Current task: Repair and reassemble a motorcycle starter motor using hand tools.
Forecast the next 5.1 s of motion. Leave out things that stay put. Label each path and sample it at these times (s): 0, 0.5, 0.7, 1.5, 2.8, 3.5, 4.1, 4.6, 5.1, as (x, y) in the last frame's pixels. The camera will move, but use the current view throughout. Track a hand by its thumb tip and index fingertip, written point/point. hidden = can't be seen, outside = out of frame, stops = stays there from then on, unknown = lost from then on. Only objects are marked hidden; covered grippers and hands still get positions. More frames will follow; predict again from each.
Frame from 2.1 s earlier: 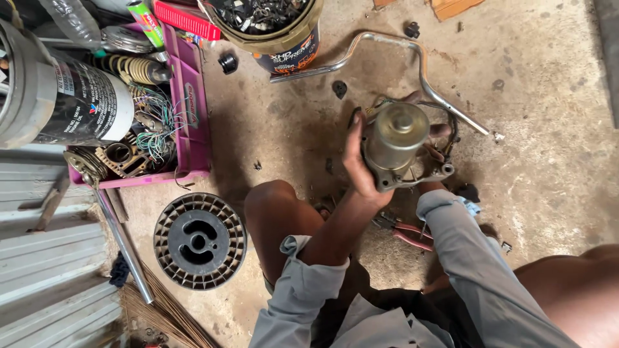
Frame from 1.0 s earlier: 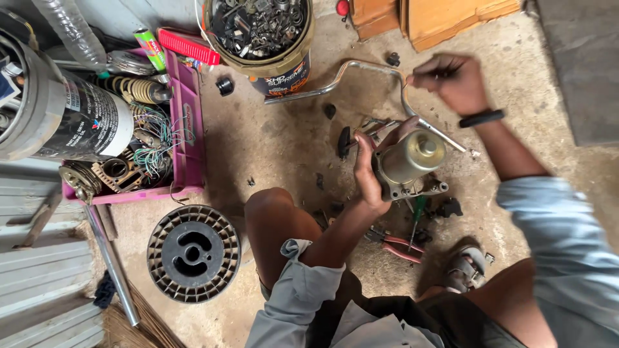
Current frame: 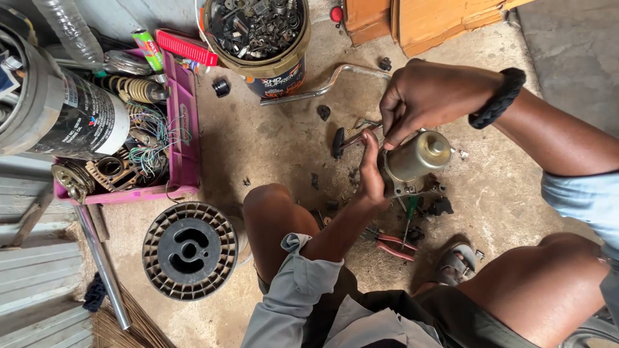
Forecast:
metal starter motor: (414, 161) (416, 162) (413, 165) (414, 169) (391, 175) (394, 152) (401, 155) (407, 167) (425, 179)
green-handled screwdriver: (409, 217) (409, 217) (409, 217) (409, 217) (409, 217) (409, 217) (424, 193) (570, 100) (520, 140)
left hand: (364, 135)/(388, 124) (364, 135)/(402, 129) (363, 134)/(400, 124) (364, 136)/(396, 130) (350, 132)/(377, 126) (344, 134)/(376, 125) (350, 134)/(380, 126) (360, 142)/(378, 134) (381, 146)/(424, 152)
right hand: (389, 147)/(397, 138) (389, 149)/(401, 136) (385, 151)/(393, 134) (384, 145)/(379, 138) (380, 152)/(399, 143) (492, 46)/(471, 77) (433, 177)/(436, 186) (590, 100)/outside (536, 139)/(589, 106)

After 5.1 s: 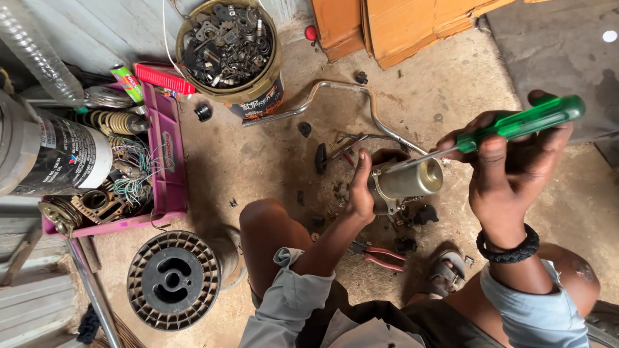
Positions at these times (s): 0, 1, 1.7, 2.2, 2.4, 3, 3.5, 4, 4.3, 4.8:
metal starter motor: (404, 182) (397, 179) stops
green-handled screwdriver: (476, 141) (451, 142) (450, 146) (451, 146) (451, 147) (448, 146) (451, 146) (448, 146) stops
left hand: (358, 153)/(401, 155) (353, 153)/(395, 156) (359, 160)/(391, 154) stops
right hand: (493, 137)/(540, 102) (533, 148)/(538, 95) (508, 149)/(521, 121) (507, 152)/(525, 125) (501, 149)/(518, 118) (497, 139)/(522, 117) (482, 142)/(521, 112) (487, 143)/(515, 117) (475, 145)/(513, 113) (475, 146)/(507, 109)

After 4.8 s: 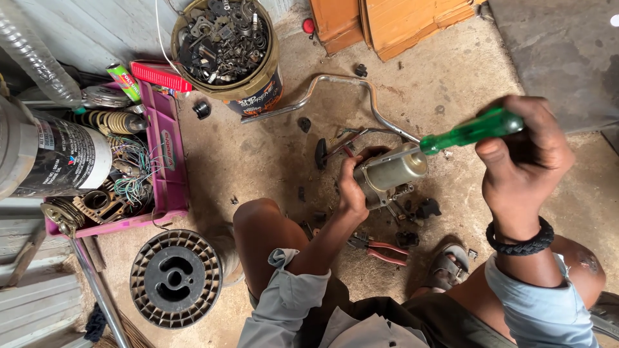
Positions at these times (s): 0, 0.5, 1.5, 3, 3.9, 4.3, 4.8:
right hand: (471, 139)/(503, 101) (487, 134)/(517, 88) (475, 137)/(517, 93) (479, 131)/(491, 91) (487, 129)/(507, 83) (484, 132)/(503, 88) (478, 129)/(495, 91)

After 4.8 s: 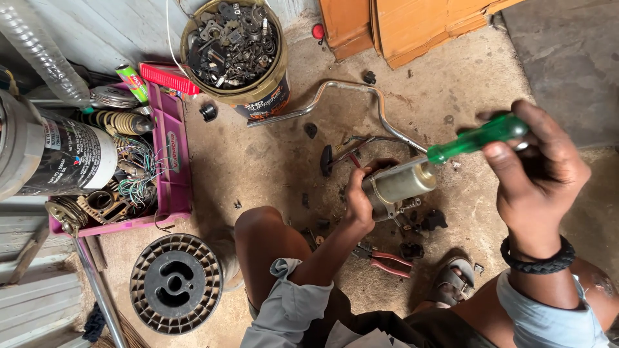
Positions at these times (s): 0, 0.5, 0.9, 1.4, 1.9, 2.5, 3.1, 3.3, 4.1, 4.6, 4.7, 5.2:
right hand: (494, 148)/(514, 109) (462, 159)/(502, 119) (466, 150)/(504, 119) (456, 151)/(513, 100) (444, 149)/(507, 105) (445, 142)/(509, 100) (470, 150)/(515, 87) (464, 154)/(495, 120) (466, 150)/(514, 96) (451, 143)/(494, 117) (446, 142)/(497, 109) (466, 150)/(494, 116)

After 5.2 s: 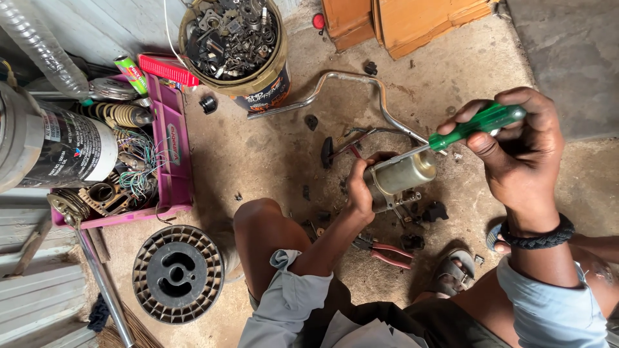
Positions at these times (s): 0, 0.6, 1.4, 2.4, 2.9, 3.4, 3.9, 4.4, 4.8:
metal starter motor: (399, 177) (398, 176) (387, 164) stops
green-handled screwdriver: (447, 139) (443, 138) (457, 150) (456, 153) stops
left hand: (366, 160)/(396, 157) (366, 159)/(391, 153) (349, 153)/(367, 151) stops
right hand: (470, 142)/(498, 106) (454, 137)/(489, 99) (471, 144)/(514, 99) (526, 140)/(513, 91) (512, 143)/(518, 114) (488, 146)/(513, 121) (489, 146)/(508, 113) (509, 134)/(523, 107) (478, 144)/(503, 101)

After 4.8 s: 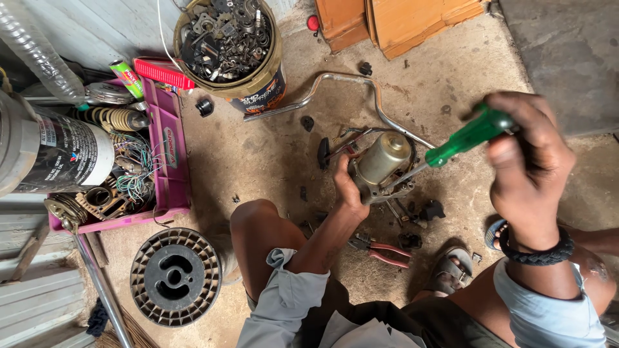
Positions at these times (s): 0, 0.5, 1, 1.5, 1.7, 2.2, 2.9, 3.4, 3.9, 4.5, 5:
right hand: (467, 141)/(489, 98) (501, 136)/(494, 99) (483, 133)/(495, 97) (475, 137)/(490, 109) (473, 133)/(489, 99) (484, 136)/(492, 95) (466, 142)/(487, 101) (468, 138)/(486, 96) (464, 138)/(486, 86) (457, 148)/(480, 100) (449, 151)/(478, 111)

